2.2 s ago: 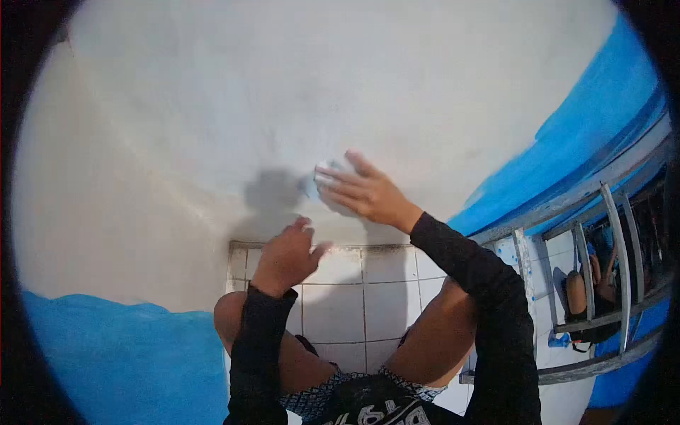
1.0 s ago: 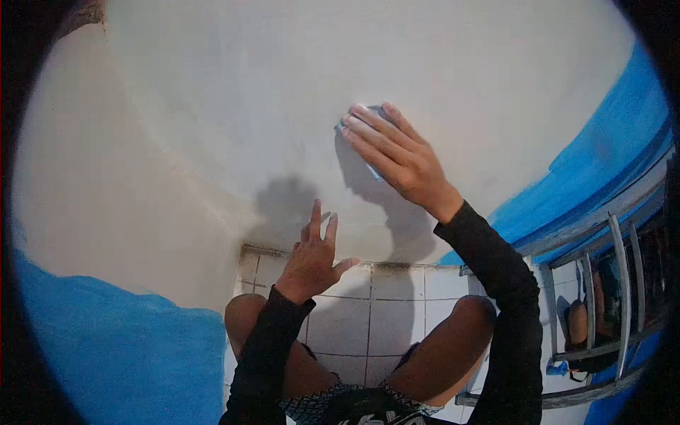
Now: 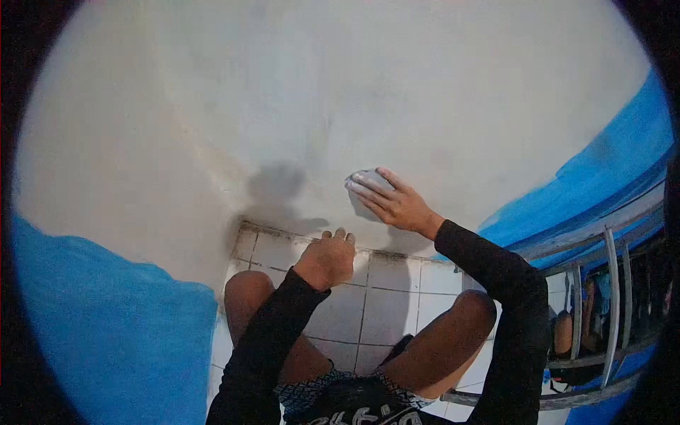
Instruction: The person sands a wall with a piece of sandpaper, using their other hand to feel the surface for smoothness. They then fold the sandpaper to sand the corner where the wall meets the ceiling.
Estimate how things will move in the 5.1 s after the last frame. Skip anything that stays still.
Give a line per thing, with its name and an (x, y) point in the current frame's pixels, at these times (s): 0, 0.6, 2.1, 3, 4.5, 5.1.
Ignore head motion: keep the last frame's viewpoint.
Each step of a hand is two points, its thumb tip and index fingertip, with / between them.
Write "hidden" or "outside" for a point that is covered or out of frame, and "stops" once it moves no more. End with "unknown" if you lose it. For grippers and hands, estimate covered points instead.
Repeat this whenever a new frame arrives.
light blue-gray sandpaper piece: (364, 183) (364, 184) (360, 204) (359, 185) (412, 22) (393, 89)
left hand: (345, 259)/(342, 242) (354, 271)/(343, 253) (364, 274)/(353, 259) (339, 187)/(339, 169) (301, 175)/(307, 173) (294, 175)/(306, 172)
right hand: (374, 208)/(355, 190) (372, 200)/(347, 183) (374, 225)/(355, 212) (371, 207)/(361, 194) (417, 71)/(391, 46) (405, 127)/(386, 95)

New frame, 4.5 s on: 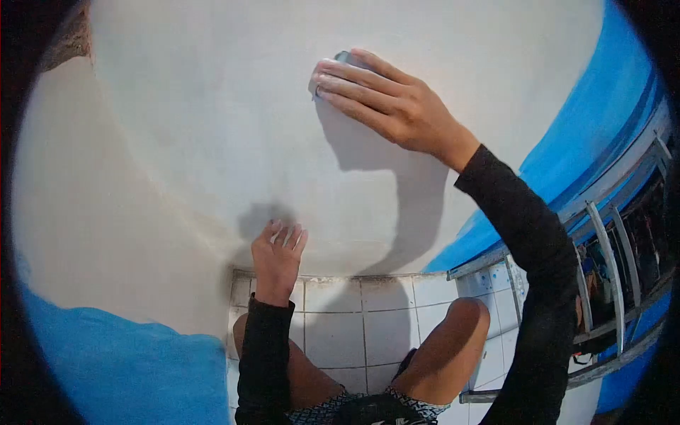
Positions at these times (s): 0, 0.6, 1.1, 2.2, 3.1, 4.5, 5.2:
light blue-gray sandpaper piece: (338, 70) (336, 136) (341, 164) (334, 225) (333, 220) (331, 202) (330, 218)
left hand: (274, 226)/(280, 222) (267, 228)/(278, 223) (274, 229)/(280, 225) (273, 231)/(281, 226) (277, 235)/(286, 226) (257, 224)/(267, 217) (262, 223)/(265, 218)
right hand: (352, 117)/(322, 101) (355, 168)/(330, 143) (354, 188)/(333, 172) (343, 243)/(327, 233) (342, 241)/(329, 231) (343, 229)/(332, 221) (343, 234)/(331, 228)

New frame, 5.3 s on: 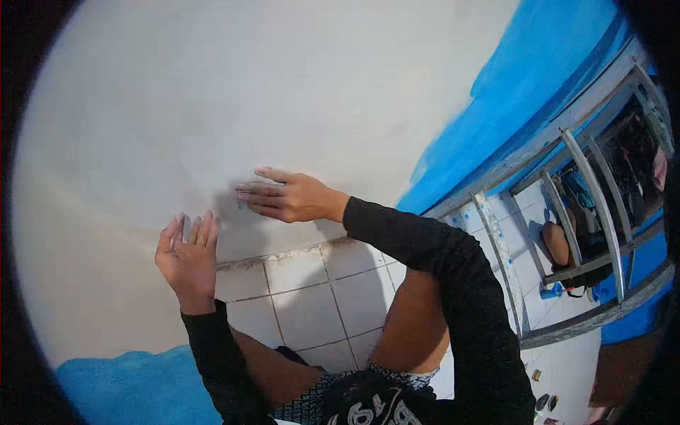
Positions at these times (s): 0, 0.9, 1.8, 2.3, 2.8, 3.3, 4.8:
light blue-gray sandpaper piece: (246, 197) (229, 167) (261, 210) (268, 214) (229, 176) (233, 197) (211, 138)
left hand: (172, 221)/(187, 212) (170, 228)/(183, 218) (137, 247)/(158, 233) (159, 234)/(180, 221) (157, 242)/(172, 221) (157, 237)/(177, 217) (162, 233)/(173, 195)
right hand: (267, 212)/(252, 206) (251, 186)/(227, 174) (277, 222)/(255, 215) (282, 221)/(264, 220) (244, 193)/(225, 188) (254, 208)/(234, 200) (236, 154)/(213, 146)

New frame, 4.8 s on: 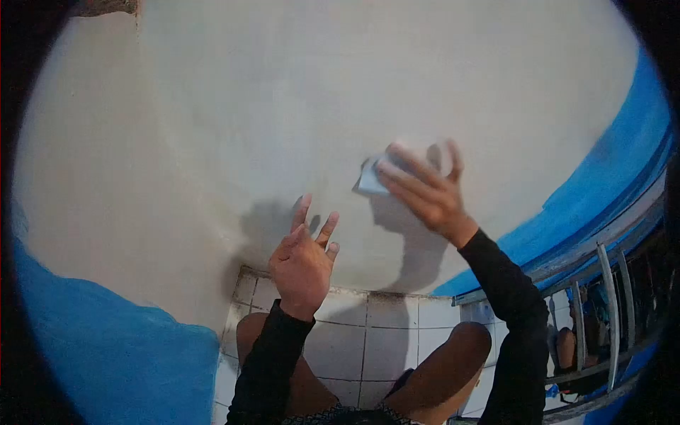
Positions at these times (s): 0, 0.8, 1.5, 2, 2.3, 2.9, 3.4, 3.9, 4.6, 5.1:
light blue-gray sandpaper piece: (380, 174) (391, 168) (436, 66) (397, 127) (432, 88) (394, 165) (367, 219) (363, 205) (398, 131) (358, 224)
left hand: (294, 230)/(308, 201) (313, 234)/(328, 216) (325, 244)/(330, 242) (335, 242)/(338, 240) (333, 243)/(337, 239) (316, 242)/(320, 236) (310, 244)/(319, 234) (306, 246)/(318, 230) (297, 241)/(307, 232) (306, 241)/(317, 229)
right hand: (395, 196)/(383, 182) (413, 185)/(398, 168) (449, 87)/(440, 70) (418, 145)/(401, 117) (443, 126)/(424, 99) (413, 180)/(397, 162) (379, 234)/(367, 218) (379, 222)/(365, 207) (418, 141)/(398, 133) (370, 243)/(355, 226)

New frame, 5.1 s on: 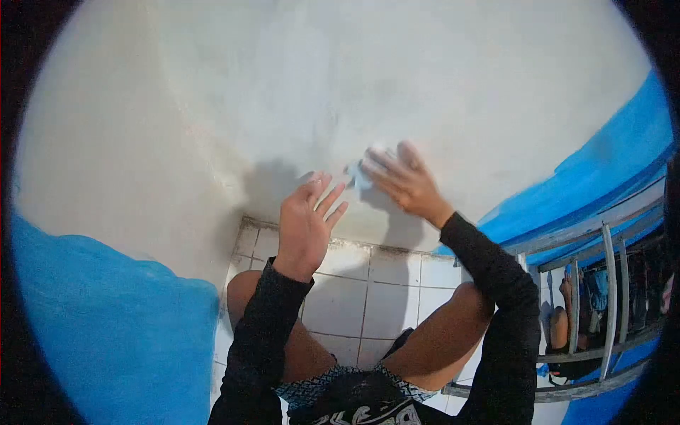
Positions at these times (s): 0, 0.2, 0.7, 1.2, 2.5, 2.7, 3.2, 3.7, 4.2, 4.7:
light blue-gray sandpaper piece: (369, 170) (369, 184) (438, 14) (368, 190) (387, 148) (445, 44) (394, 101) (352, 214) (389, 198) (394, 189)
left hand: (313, 185)/(324, 174) (314, 186)/(326, 175) (316, 186)/(332, 176) (315, 188)/(333, 177) (317, 189)/(327, 180) (316, 186)/(326, 176) (308, 188)/(320, 178) (319, 191)/(321, 180) (373, 201)/(367, 196) (379, 191)/(378, 183)
right hand: (381, 191)/(365, 172) (379, 200)/(364, 180) (455, 42)/(441, 22) (376, 205)/(362, 182) (401, 171)/(386, 147) (473, 59)/(454, 39) (417, 118)/(400, 94) (362, 229)/(352, 220) (400, 191)/(390, 186) (420, 182)/(391, 175)

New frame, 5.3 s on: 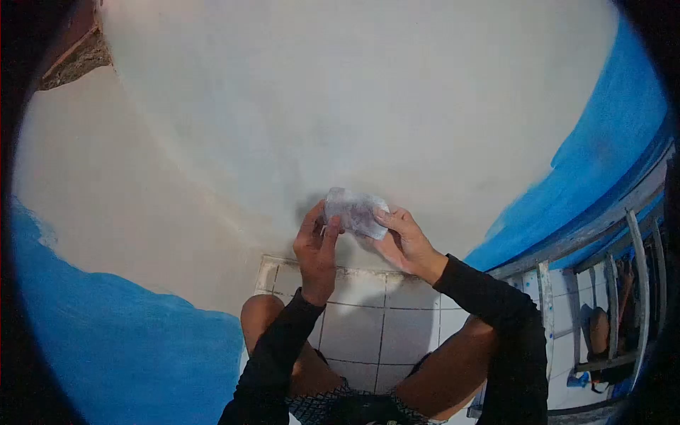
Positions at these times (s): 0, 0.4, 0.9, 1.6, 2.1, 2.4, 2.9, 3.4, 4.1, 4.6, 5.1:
light blue-gray sandpaper piece: (356, 214) (369, 199) (423, 176) (341, 149) (324, 182) (334, 128) (343, 121) (340, 108) (279, 158) (213, 69) (192, 57)
left hand: (338, 219)/(332, 200) (332, 202)/(315, 173) (364, 137)/(354, 84) (381, 278)/(382, 233) (382, 306)/(385, 280) (380, 311)/(381, 288) (376, 313)/(376, 296) (379, 312)/(380, 293) (376, 277)/(385, 247) (373, 272)/(380, 242) (365, 277)/(370, 249)
right hand: (378, 209)/(355, 206) (374, 206)/(366, 201) (424, 187)/(410, 159) (342, 172)/(315, 152) (339, 194)/(315, 181) (333, 150)/(305, 130) (352, 125)/(314, 111) (345, 105)/(312, 87) (285, 160)/(261, 151) (223, 69)/(189, 58) (202, 58)/(177, 50)

